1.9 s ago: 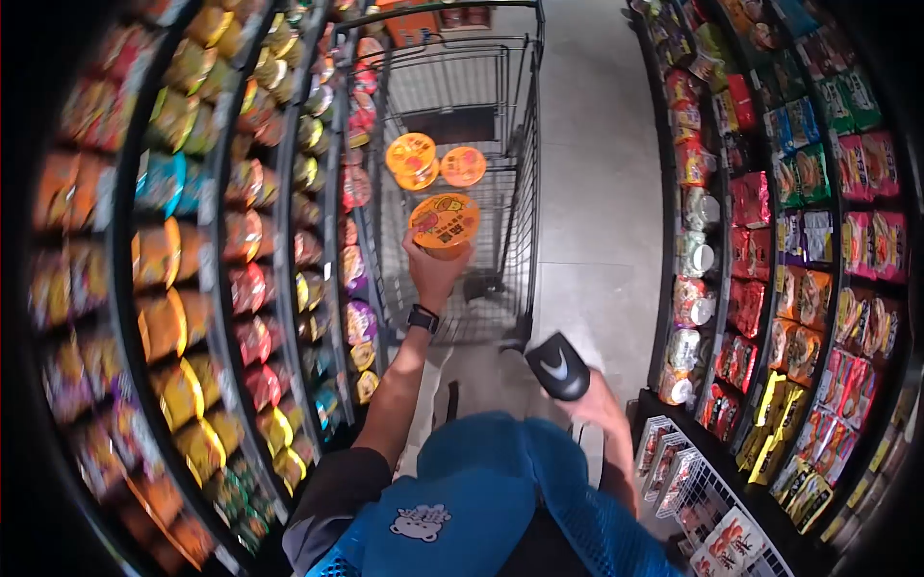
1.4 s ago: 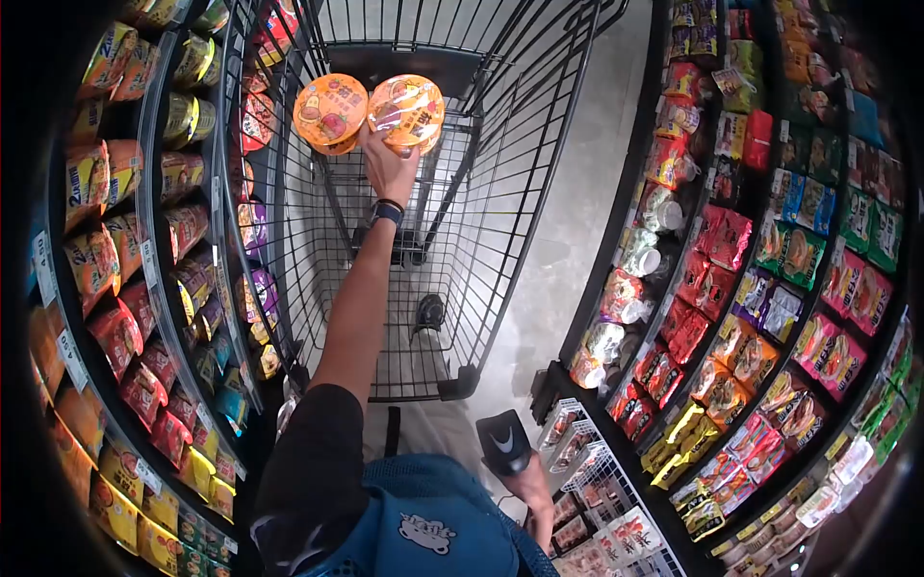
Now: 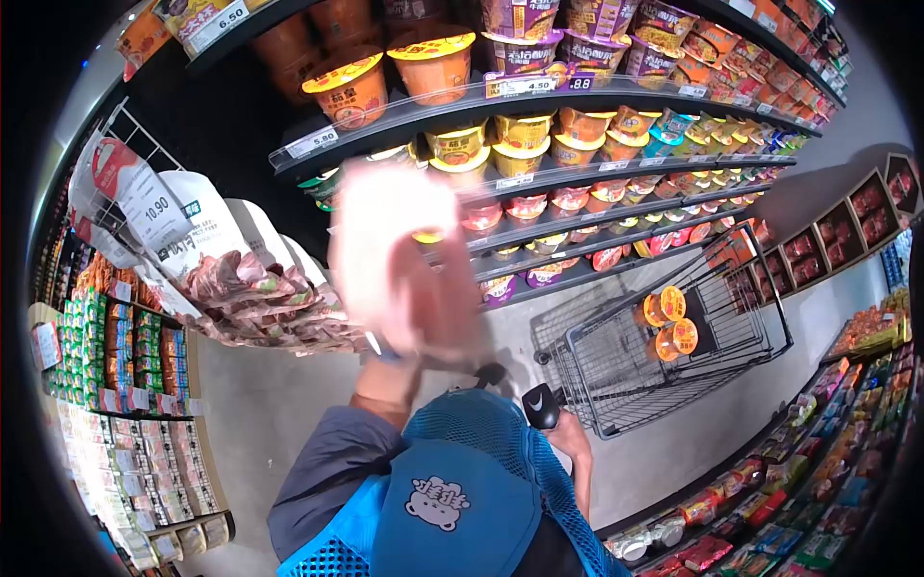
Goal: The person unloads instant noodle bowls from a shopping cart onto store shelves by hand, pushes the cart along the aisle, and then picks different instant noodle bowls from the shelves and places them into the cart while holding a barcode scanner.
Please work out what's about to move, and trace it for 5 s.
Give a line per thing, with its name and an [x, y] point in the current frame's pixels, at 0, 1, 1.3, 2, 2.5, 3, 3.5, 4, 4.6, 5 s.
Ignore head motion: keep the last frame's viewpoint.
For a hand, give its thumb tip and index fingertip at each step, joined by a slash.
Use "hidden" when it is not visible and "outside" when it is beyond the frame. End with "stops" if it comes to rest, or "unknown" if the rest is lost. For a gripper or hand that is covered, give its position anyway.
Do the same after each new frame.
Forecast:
black barcode scanner: [541, 407] [556, 400] [575, 449] [622, 458] [619, 444] [602, 431] [546, 420] [569, 399] [573, 399] [589, 451]
orange noodle bowl with yellow lid: [348, 94] [417, 190] [537, 345] [629, 330] [617, 327] [629, 321] stops
orange noodle bowl with yellow lid: [433, 68] [433, 68] [433, 68] [433, 68] [433, 68] [433, 68] [433, 68] [439, 64] [485, 165] [620, 383]
left hand: [446, 214]/[441, 202] [386, 212]/[368, 154] [532, 333]/[554, 322] [644, 350]/[660, 321] [635, 343]/[648, 315] [605, 359]/[608, 349] [456, 53]/[427, 29] [466, 63]/[458, 29] [467, 185]/[417, 117] [598, 385]/[602, 319]
right hand: [540, 428]/[547, 416] [561, 425]/[567, 401] [567, 480]/[583, 443] [613, 465]/[620, 462] [614, 445]/[617, 448] [599, 446]/[607, 437] [552, 441]/[556, 423] [564, 421]/[573, 413] [559, 418]/[569, 402] [567, 473]/[583, 449]

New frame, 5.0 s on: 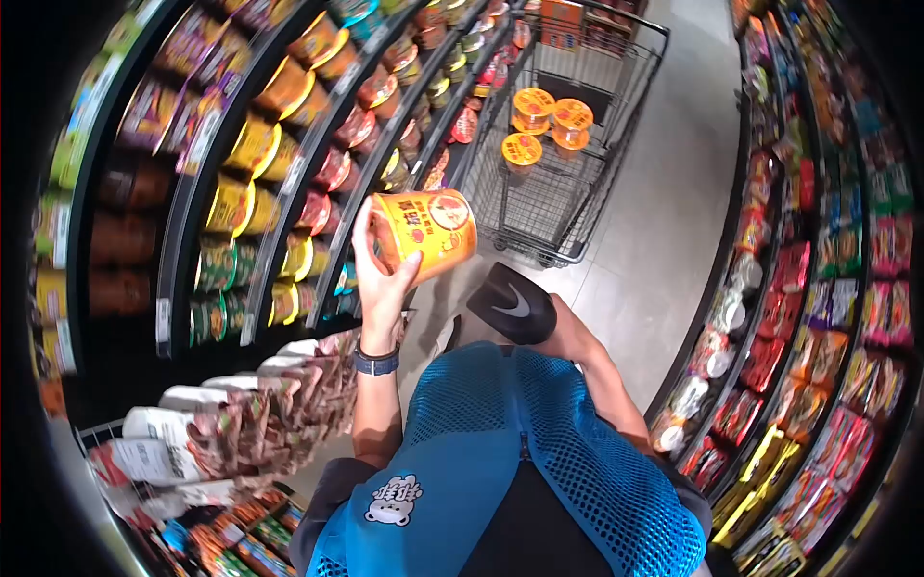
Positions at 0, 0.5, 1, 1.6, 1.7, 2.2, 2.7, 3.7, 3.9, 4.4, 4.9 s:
black barcode scanner: [513, 304] [616, 308] [582, 265] [573, 181] [569, 177] [566, 160] [585, 116] [602, 103] [599, 110] [515, 111] [481, 104]
wire shopping cart: [560, 141] [560, 141] [560, 141] [564, 89] [565, 83] [557, 69] [558, 55] [569, 52] [570, 49] [587, 56] [587, 56]
orange noodle bowl with yellow lid: [422, 234] [518, 152] [525, 140] [552, 56] stops
left hand: [421, 253]/[371, 202] [533, 168]/[524, 126] [539, 150]/[531, 118] [522, 174]/[530, 162] [515, 170]/[523, 162] [529, 171]/[541, 153] [498, 138]/[467, 135] [536, 127]/[530, 110] [536, 125]/[533, 109] [154, 113]/[129, 140] [150, 109]/[104, 169]
right hand: [511, 343]/[507, 307] [606, 325]/[614, 320] [580, 283]/[587, 270] [577, 199]/[580, 186] [572, 196]/[576, 183] [575, 175]/[576, 166] [603, 125]/[587, 107] [611, 113]/[607, 101] [604, 120]/[601, 108] [530, 119]/[531, 112] [496, 111]/[496, 105]

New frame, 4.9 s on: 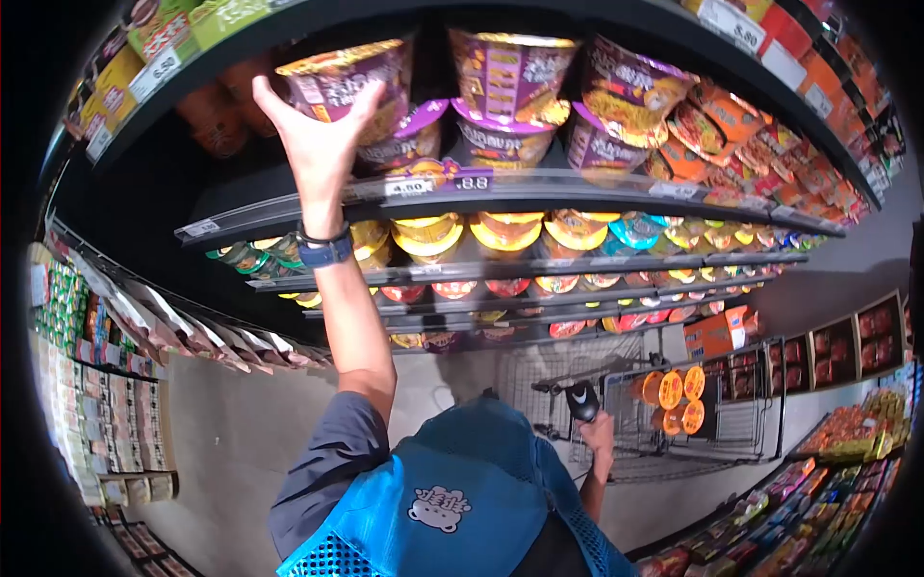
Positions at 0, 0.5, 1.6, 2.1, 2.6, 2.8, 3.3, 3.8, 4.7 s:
black barcode scanner: [582, 400] [582, 407] [653, 535] [658, 525] [639, 499] [610, 448] [542, 385] [538, 398] [651, 464]
purple noodle bowl: [346, 87] [347, 126] [667, 431] [650, 425] stops
purple noodle bowl: [400, 140] [400, 140] [400, 140] [400, 140] [400, 140] [400, 140] [395, 137] [377, 119] [651, 386]
left hand: [383, 88]/[266, 70] [395, 144]/[263, 120] [662, 446]/[673, 421] [643, 437]/[652, 418] [638, 458]/[643, 447] [635, 436]/[644, 423] [422, 132]/[360, 125] [399, 142]/[370, 88] [641, 409]/[649, 348]
right hand: [579, 419]/[587, 412] [581, 428]/[588, 420] [651, 541]/[651, 539] [655, 531]/[655, 529] [626, 508]/[627, 510] [602, 465]/[605, 462] [548, 408]/[553, 394] [544, 423]/[547, 412] [646, 488]/[656, 466]

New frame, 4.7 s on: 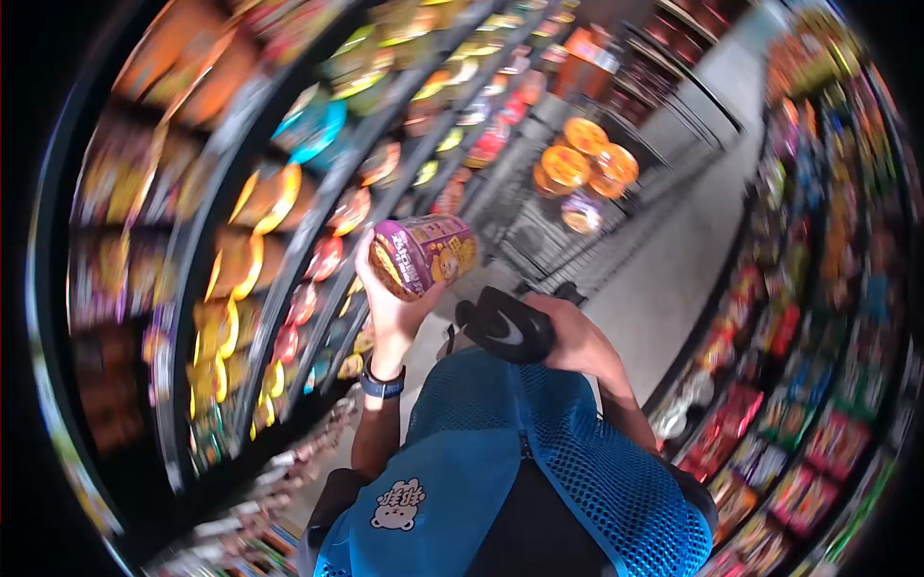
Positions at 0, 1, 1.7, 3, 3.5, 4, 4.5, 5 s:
black barcode scanner: [507, 326] [663, 334] [651, 334] [642, 302] [521, 288] [449, 319] [472, 308] [581, 299]
purple noodle bowl: [423, 255] [586, 209] [598, 207] [601, 194] stops
purple noodle bowl: [95, 283] [95, 283] [95, 283] [95, 283] [95, 283] [92, 282] [112, 372] [498, 230]
left hand: [442, 283]/[375, 233] [588, 210]/[569, 203] [589, 202]/[583, 198] [574, 244]/[575, 244] [344, 270]/[344, 272] [99, 278]/[83, 316] [132, 365]/[104, 420] [514, 261]/[465, 205]
right hand: [526, 357]/[520, 320] [671, 350]/[672, 338] [661, 346]/[660, 336] [641, 316]/[644, 312] [531, 314]/[533, 301] [466, 335]/[468, 316] [493, 332]/[485, 312] [577, 334]/[576, 305]

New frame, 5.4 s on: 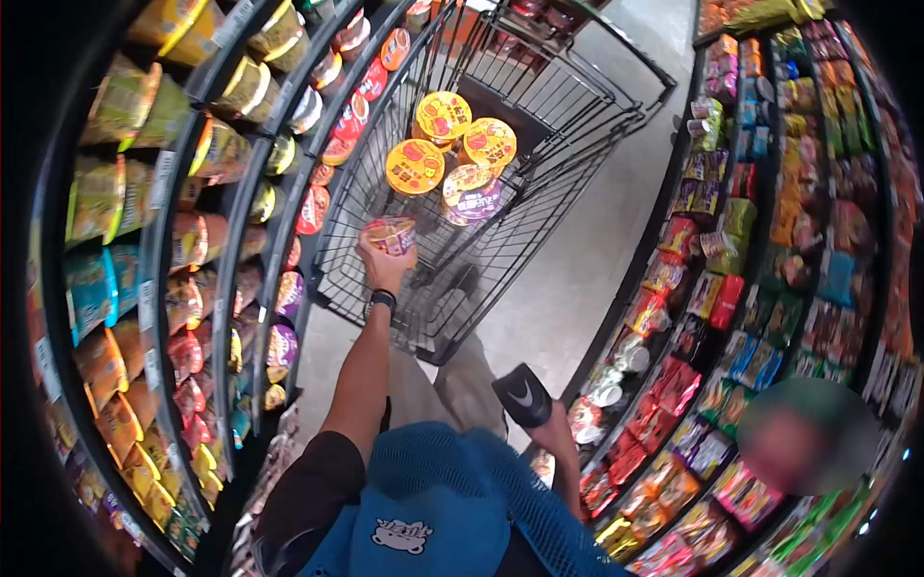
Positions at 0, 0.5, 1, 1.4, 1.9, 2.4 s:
black barcode scanner: [523, 395] [561, 341] [530, 357] [523, 371] [332, 386] [276, 433]
purple noodle bowl: [388, 237] [388, 219] [412, 214] [394, 222] stops
left hand: [412, 246]/[369, 230] [409, 231]/[376, 219] [416, 243]/[392, 205] [403, 248]/[382, 221] [180, 461]/[179, 453] unknown
right hand: [516, 416]/[522, 395] [554, 360]/[557, 347] [528, 376]/[532, 361] [523, 390]/[531, 376] [349, 409]/[350, 394] [293, 450]/[288, 432]

